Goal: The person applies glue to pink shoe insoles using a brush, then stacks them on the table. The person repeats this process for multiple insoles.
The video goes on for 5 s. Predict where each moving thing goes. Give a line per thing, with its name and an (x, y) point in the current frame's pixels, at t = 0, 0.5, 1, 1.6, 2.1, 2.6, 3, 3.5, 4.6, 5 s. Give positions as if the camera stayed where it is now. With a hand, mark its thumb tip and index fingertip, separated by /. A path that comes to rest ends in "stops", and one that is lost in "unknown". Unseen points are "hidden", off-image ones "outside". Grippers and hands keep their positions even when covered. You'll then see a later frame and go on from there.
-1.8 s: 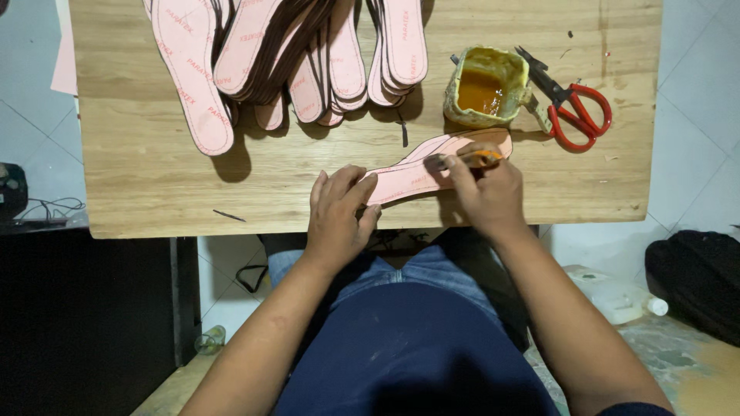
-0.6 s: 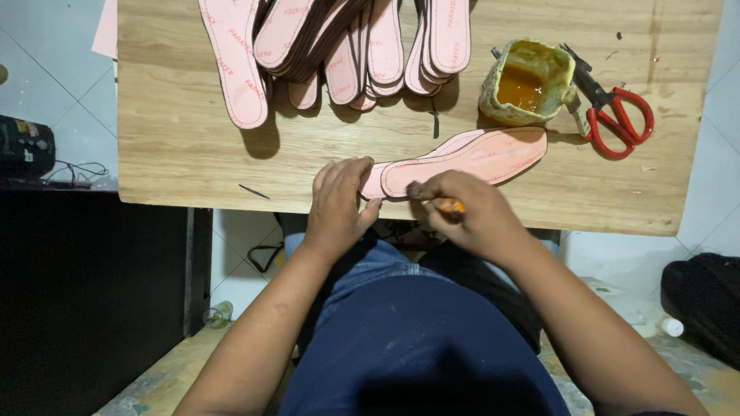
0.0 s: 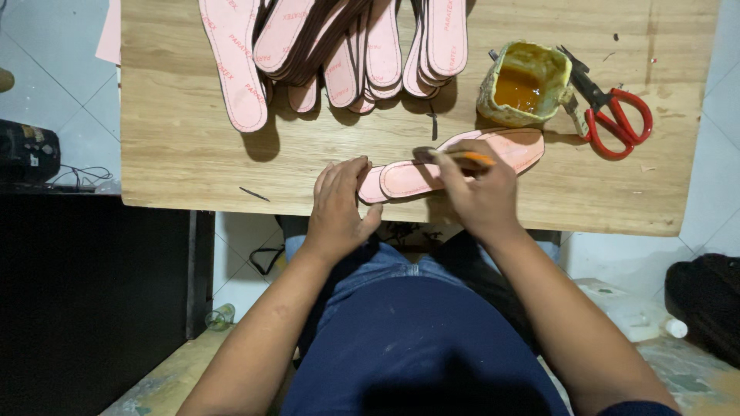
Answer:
orange-handled glue brush: (454, 157) (476, 179) (432, 187) (427, 230) (470, 232) (495, 199) (487, 190) (479, 200) (579, 168) (547, 177)
pink insole: (462, 163) (463, 166) (466, 164) (467, 167) (466, 165) (467, 167) (449, 173) (444, 175) (429, 186) (415, 189)
left hand: (379, 207)/(363, 159) (395, 203)/(386, 151) (397, 203)/(388, 152) (395, 203)/(389, 153) (396, 202)/(384, 154) (396, 205)/(388, 159) (383, 212)/(375, 171) (374, 213)/(368, 176) (363, 236)/(353, 197) (340, 233)/(333, 197)
right hand: (441, 161)/(449, 155) (465, 178)/(475, 177) (425, 188)/(431, 184) (421, 238)/(424, 224) (463, 245)/(462, 228) (485, 200)/(491, 193) (485, 193)/(490, 186) (473, 206)/(478, 197) (580, 170)/(586, 166) (560, 174)/(558, 169)

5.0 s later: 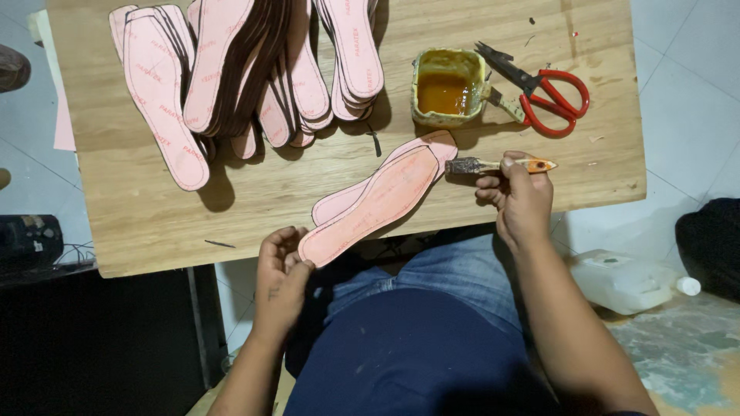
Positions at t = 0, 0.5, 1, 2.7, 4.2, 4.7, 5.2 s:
orange-handled glue brush: (499, 166) (483, 158) stops
pink insole: (373, 206) (336, 189) (355, 118) outside outside stops
left hand: (309, 263)/(296, 230) (316, 281)/(318, 242) (388, 221)/(373, 178) unknown
right hand: (510, 162)/(509, 156) (501, 156)/(494, 163) (417, 225)/(419, 179) outside outside outside outside

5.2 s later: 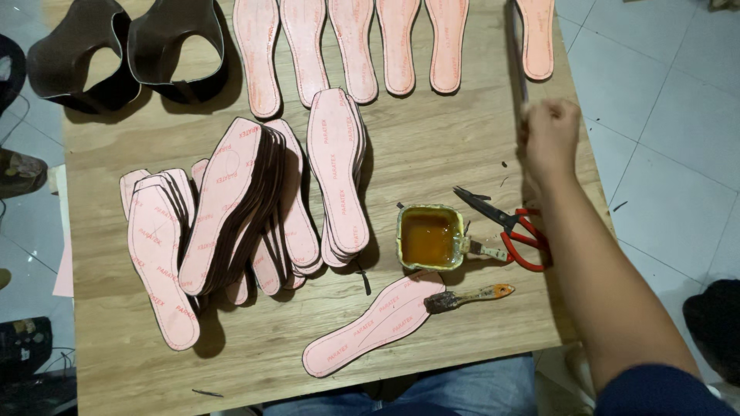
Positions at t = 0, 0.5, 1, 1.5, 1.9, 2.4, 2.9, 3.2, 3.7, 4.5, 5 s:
pink insole: (518, 52) (524, 139) (524, 133) (524, 133) (524, 133) (524, 133) (524, 133) (524, 145) (511, 66) (533, 26) (637, 162)
pink insole: (446, 38) (446, 38) (446, 38) (446, 21) (444, 23) (444, 25) (447, 35) stops
left hand: (229, 392)/(222, 393) (254, 340)/(250, 337) (264, 326)/(259, 330) stops
right hand: (530, 109)/(541, 106) (550, 208)/(557, 195) (450, 122)/(477, 86) (435, 88)/(470, 48) (430, 84)/(467, 51) (436, 90)/(460, 79) (507, 189)/(553, 154) (520, 215)/(569, 186) (515, 127)/(555, 113) (530, 69)/(559, 63) (732, 79)/(674, 82)

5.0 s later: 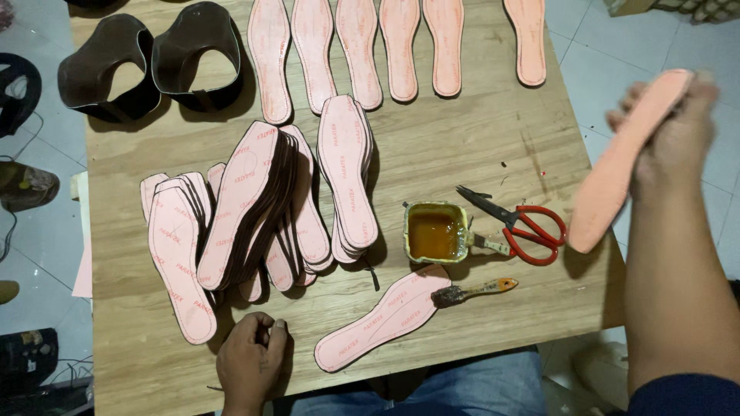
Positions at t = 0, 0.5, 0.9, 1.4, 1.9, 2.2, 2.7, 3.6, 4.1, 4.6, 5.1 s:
pink insole: (627, 159) (532, 162) (532, 162) (528, 156) (521, 97) (499, 46) (488, 43) (490, 85) stops
left hand: (280, 322)/(269, 327) (281, 322)/(270, 327) (281, 323)/(270, 327) (281, 323)/(270, 328) (281, 323)/(270, 328) (281, 323)/(269, 328) (281, 325)/(268, 330) (293, 330)/(299, 334) (328, 355)/(367, 357) (344, 392)/(370, 399) (352, 384)/(376, 389)
right hand: (708, 82)/(657, 86) (574, 81)/(569, 91) (539, 209)/(582, 181) (504, 210)/(560, 179) (534, 143)/(548, 136) (495, 90)/(539, 64) (476, 84)/(528, 42) (497, 271)/(478, 267) outside/(361, 388) outside/(360, 415) outside/(368, 404)

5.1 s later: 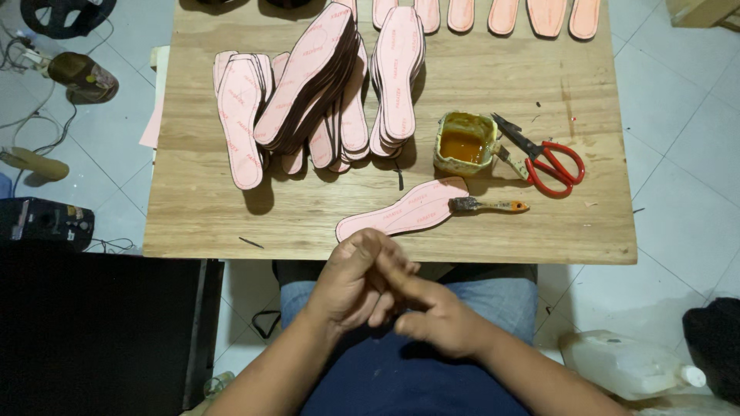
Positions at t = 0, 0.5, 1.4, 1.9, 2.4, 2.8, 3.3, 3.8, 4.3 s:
orange-handled glue brush: (489, 206) (489, 206) (482, 205) (483, 137) (527, 171) (486, 189) (497, 201) (487, 202) (497, 219)
pink insole: (404, 213) (404, 213) (407, 225) (402, 227) stops
left hand: (374, 234)/(391, 245) (358, 221)/(366, 246) (370, 260)/(359, 227) (352, 254)/(347, 235) (350, 258)/(350, 241) (348, 259)/(347, 242) (346, 257)/(346, 242) (344, 253)/(344, 235) (351, 253)/(349, 239)
right hand: (397, 335)/(383, 253) (417, 266)/(411, 265) (478, 211)/(484, 201) (471, 145)/(483, 137) (516, 168)/(518, 164) (478, 185)/(481, 188) (488, 199)/(492, 200) (479, 208)/(481, 198) (483, 224)/(487, 217)

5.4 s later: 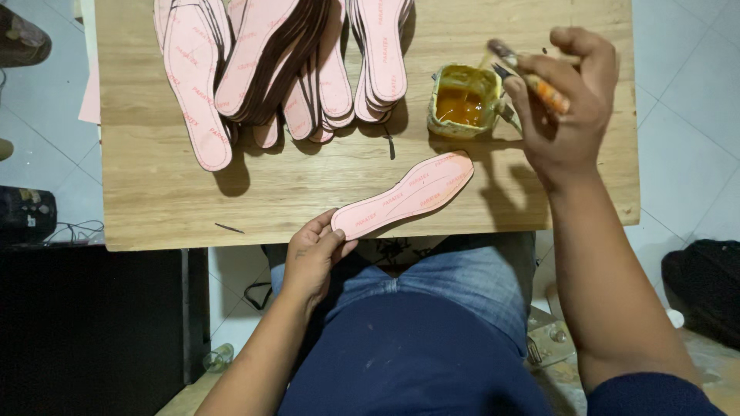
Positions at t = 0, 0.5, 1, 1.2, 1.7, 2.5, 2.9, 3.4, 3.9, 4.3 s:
orange-handled glue brush: (528, 76) (483, 152) (456, 157) (420, 184) (485, 159) (382, 200) (374, 235) (493, 126) (505, 80) (531, 79)
pink insole: (404, 196) (403, 198) (402, 200) (403, 197) (407, 194) (418, 188) (411, 191) stops
left hand: (340, 232)/(340, 211) (341, 229)/(343, 210) (342, 230)/(344, 210) (342, 229)/(344, 211) (338, 221)/(346, 203) (345, 228)/(354, 206) (319, 221)/(347, 206) (335, 222)/(349, 208) (333, 224)/(349, 201) (356, 234)/(341, 192)
right hand: (505, 91)/(515, 83) (476, 149)/(477, 152) (446, 159)/(454, 156) (418, 186)/(418, 188) (473, 160)/(475, 158) (372, 205)/(378, 197) (367, 246)/(368, 227) (465, 139)/(471, 129) (486, 89)/(496, 83) (509, 87)/(524, 82)

